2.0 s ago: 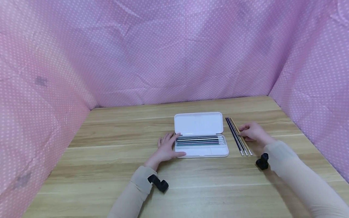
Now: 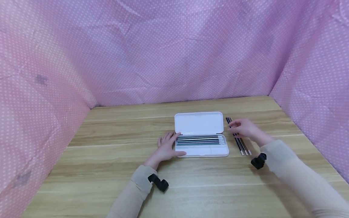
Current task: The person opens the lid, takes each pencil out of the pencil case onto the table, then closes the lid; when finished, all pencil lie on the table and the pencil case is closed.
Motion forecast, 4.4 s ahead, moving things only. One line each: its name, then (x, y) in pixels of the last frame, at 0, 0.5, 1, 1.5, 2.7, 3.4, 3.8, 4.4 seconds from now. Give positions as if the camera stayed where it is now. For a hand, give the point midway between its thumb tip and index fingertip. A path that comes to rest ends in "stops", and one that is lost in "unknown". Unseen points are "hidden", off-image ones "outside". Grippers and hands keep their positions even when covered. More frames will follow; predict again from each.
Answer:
right hand: (228, 129) (209, 134) (198, 140) (196, 144) (196, 145) (197, 147) (197, 147) (196, 144)

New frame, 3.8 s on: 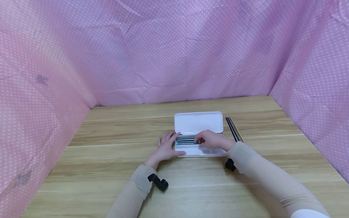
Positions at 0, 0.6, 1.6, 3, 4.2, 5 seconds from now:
gray-green pencil: (194, 143) (196, 140) (205, 132) (236, 131) (245, 133) (243, 135)
right hand: (196, 147) (195, 143) (203, 133) (233, 129) (242, 131) (241, 132)

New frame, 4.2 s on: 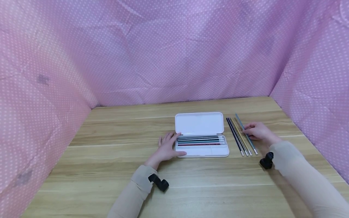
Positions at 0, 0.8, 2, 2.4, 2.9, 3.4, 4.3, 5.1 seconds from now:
right hand: (243, 131) (242, 133) (242, 133) (242, 133) (240, 128) (223, 130) (200, 140) (197, 146)

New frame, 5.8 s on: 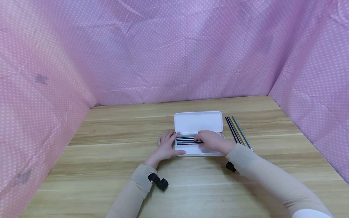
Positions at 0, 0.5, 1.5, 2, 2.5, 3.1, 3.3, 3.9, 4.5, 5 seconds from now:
red pencil: (194, 144) (194, 144) (193, 144) (196, 142) (200, 134) (212, 132) (217, 131) (230, 129) (246, 129) (250, 134)
right hand: (196, 145) (196, 145) (196, 146) (196, 145) (196, 136) (208, 132) (213, 131) (226, 127) (242, 126) (245, 131)

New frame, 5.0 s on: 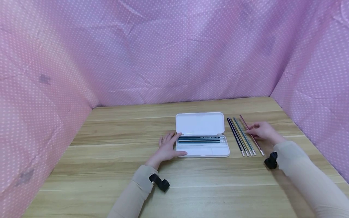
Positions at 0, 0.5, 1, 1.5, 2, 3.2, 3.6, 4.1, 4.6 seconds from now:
red pencil: (252, 135) (250, 136) (249, 135) (247, 136) (247, 136) (242, 130) stops
right hand: (247, 132) (246, 133) (245, 133) (244, 133) (244, 133) (226, 131) (214, 133) (202, 137) (200, 143)

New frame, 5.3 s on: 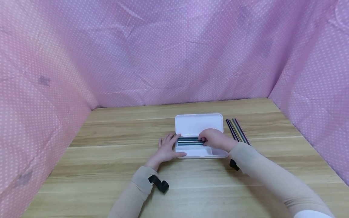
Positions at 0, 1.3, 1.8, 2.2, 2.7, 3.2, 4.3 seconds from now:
teal striped pencil: (197, 144) (199, 141) (204, 132) (209, 133) (218, 133) (228, 133) (246, 132)
right hand: (200, 144) (203, 144) (205, 134) (209, 134) (218, 134) (227, 132) (245, 131)

